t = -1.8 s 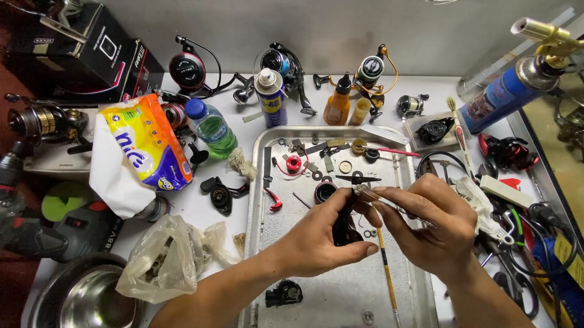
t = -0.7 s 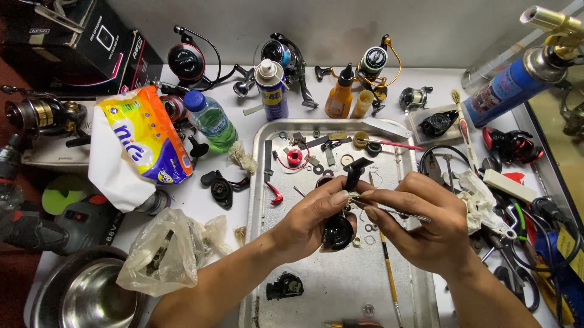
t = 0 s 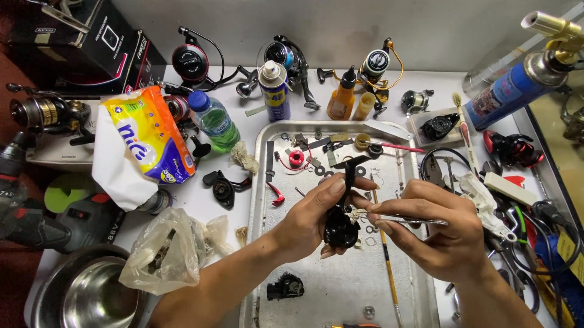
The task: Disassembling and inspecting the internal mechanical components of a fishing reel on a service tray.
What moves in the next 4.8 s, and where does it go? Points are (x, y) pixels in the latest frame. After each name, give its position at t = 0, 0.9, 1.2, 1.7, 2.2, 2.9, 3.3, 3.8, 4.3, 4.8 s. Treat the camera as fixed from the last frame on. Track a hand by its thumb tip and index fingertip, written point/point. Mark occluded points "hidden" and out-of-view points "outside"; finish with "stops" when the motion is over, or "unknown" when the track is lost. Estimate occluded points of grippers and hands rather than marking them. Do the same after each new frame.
black reel body with foot: (341, 221) (347, 209) (349, 206) (349, 224) (347, 226) (350, 228) (349, 229) (347, 226) (345, 230) (347, 231)
metal tweezers: (406, 220) (423, 201) (407, 202) (400, 211) (401, 204) (394, 210) (395, 213) (407, 193) (392, 215) (393, 215)
small white cleaning wad: (357, 215) (374, 195) (362, 194) (356, 210) (359, 193) (356, 200) (355, 206) (365, 180) (356, 208) (360, 202)
left hand: (341, 184)/(373, 188) (335, 183)/(361, 168) (337, 191)/(353, 160) (339, 189)/(376, 187) (338, 184)/(380, 199) (341, 188)/(380, 193) (340, 188)/(379, 196) (337, 182)/(379, 195) (357, 194)/(363, 209) (355, 192)/(363, 211)
right hand: (380, 223)/(376, 206) (398, 204)/(397, 190) (382, 203)/(381, 189) (381, 217)/(374, 201) (378, 202)/(377, 184) (377, 211)/(372, 191) (372, 215)/(370, 198) (379, 192)/(385, 176) (372, 218)/(368, 200) (367, 219)/(367, 198)

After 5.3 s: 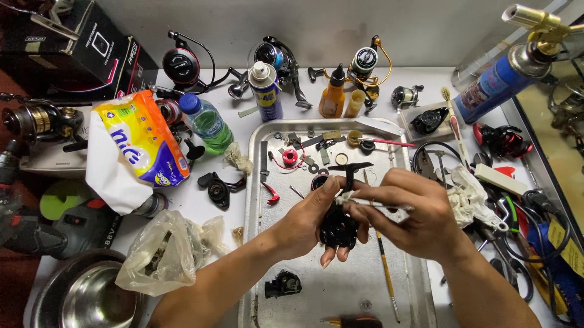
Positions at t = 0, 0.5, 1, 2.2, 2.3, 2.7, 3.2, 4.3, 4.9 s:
black reel body with foot: (339, 224) (340, 225) (339, 225) (339, 208) (342, 206) (340, 207) (336, 205) stops
metal tweezers: (379, 205) (393, 197) (391, 194) (376, 209) (390, 198) (385, 210) (370, 210) (375, 208) (386, 204)
small white cleaning wad: (345, 197) (354, 190) (351, 186) (338, 204) (349, 191) (344, 205) (339, 204) (347, 202) (349, 196)
left hand: (333, 180)/(372, 205) (335, 181)/(371, 218) (331, 180)/(375, 200) (323, 186)/(352, 162) (317, 178)/(355, 159) (318, 176)/(350, 158) (320, 180)/(345, 158) (338, 195)/(345, 157) (334, 183)/(344, 155)
right hand: (356, 211)/(355, 189) (366, 202)/(366, 186) (366, 195)/(363, 181) (352, 213)/(350, 200) (365, 204)/(366, 185) (361, 215)/(360, 195) (349, 216)/(349, 201) (353, 215)/(352, 194) (362, 207)/(363, 190)

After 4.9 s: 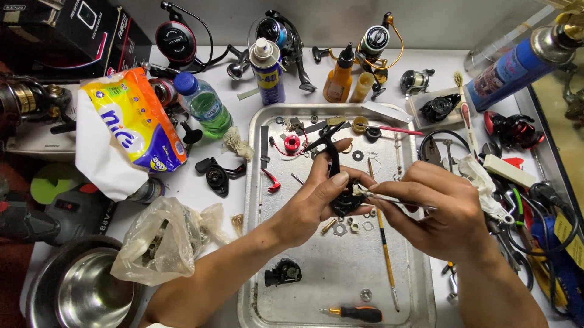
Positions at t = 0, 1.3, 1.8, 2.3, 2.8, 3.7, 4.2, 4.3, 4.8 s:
black reel body with foot: (346, 195) (337, 221) (326, 236) (288, 233) (288, 236) (308, 246) (314, 189) (311, 186) (296, 238)
metal tweezers: (399, 200) (512, 193) (455, 178) (500, 150) (463, 176) (361, 176) (413, 165) (423, 163) (471, 152)
left hand: (343, 176)/(352, 145) (354, 216)/(368, 205) (342, 234)/(359, 224) (290, 229)/(307, 221) (289, 231)/(306, 224) (309, 242)/(324, 238) (301, 257)/(303, 227) (302, 261)/(301, 227) (298, 230)/(313, 227)
right hand: (372, 202)/(374, 185) (490, 196)/(493, 187) (445, 187)/(455, 180) (482, 152)/(489, 148) (448, 191)/(451, 181) (322, 196)/(325, 189) (48, 278)/(56, 268) (25, 276)/(35, 258) (435, 166)/(442, 161)

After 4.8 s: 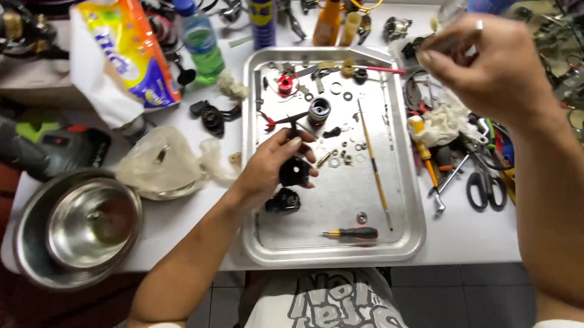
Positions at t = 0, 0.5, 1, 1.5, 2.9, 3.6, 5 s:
black reel body with foot: (294, 168) (292, 165) (301, 174) (357, 196) (332, 194) stops
metal tweezers: (452, 44) (432, 101) (392, 167) (389, 177) (395, 187) stops
small torn tissue scrap: (95, 215) (95, 215) (95, 215) (95, 215) hidden (5, 235) hidden
left hand: (299, 140)/(312, 141) (297, 143)/(309, 138) (316, 159)/(322, 152) (353, 195)/(344, 196) (88, 224)/(74, 231) outside unknown
right hand: (422, 55)/(428, 52) (416, 112)/(419, 112) (388, 183)/(407, 185) (390, 194)/(413, 193) (375, 155)/(384, 152) (380, 157)/(388, 156) (517, 141)/(522, 136)

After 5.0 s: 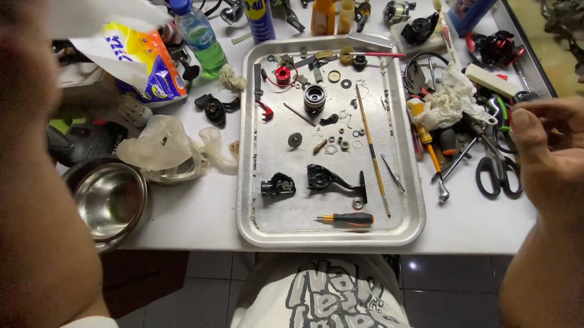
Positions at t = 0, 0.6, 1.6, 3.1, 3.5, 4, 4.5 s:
white tissue sheet: hidden (368, 58) (335, 68) (338, 82) (338, 85) (340, 71) (314, 111)
right hand: (514, 114)/(521, 109) (375, 48)/(372, 4) (332, 79)/(340, 56) (336, 69)/(340, 54) (328, 75)/(339, 58) (342, 63)/(348, 53) (311, 106)/(317, 103)

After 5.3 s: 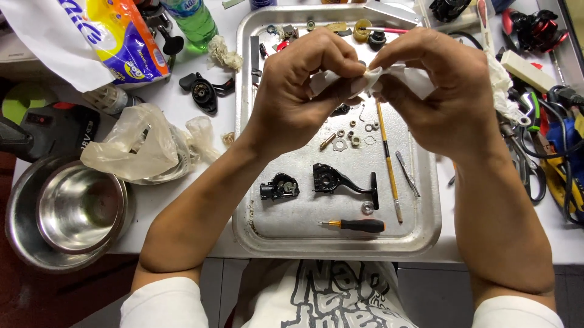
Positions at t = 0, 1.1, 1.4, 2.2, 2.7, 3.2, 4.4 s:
metal tweezers: (407, 174) (407, 174) (407, 174) (407, 174) (407, 174) (407, 174) (337, 113)
small torn tissue scrap: (368, 71) (262, 100) (258, 103) (311, 106) (303, 106) hidden hidden
white tissue sheet: (376, 80) (492, 64) stops
black reel side cover: (280, 188) (280, 188) (271, 191) (315, 126) (297, 123) (269, 116) (263, 120)
left hand: (365, 83)/(353, 79) (261, 108)/(263, 98) (259, 108)/(260, 100) (300, 131)/(308, 105) (288, 118)/(294, 105) (263, 102)/(274, 100) (266, 111)/(280, 103)
right hand: (367, 77)/(377, 62) (285, 206)/(280, 164) (281, 203)/(275, 173) (306, 142)/(319, 107) (285, 136)/(303, 96) (331, 112)/(340, 100) (348, 125)/(351, 125)

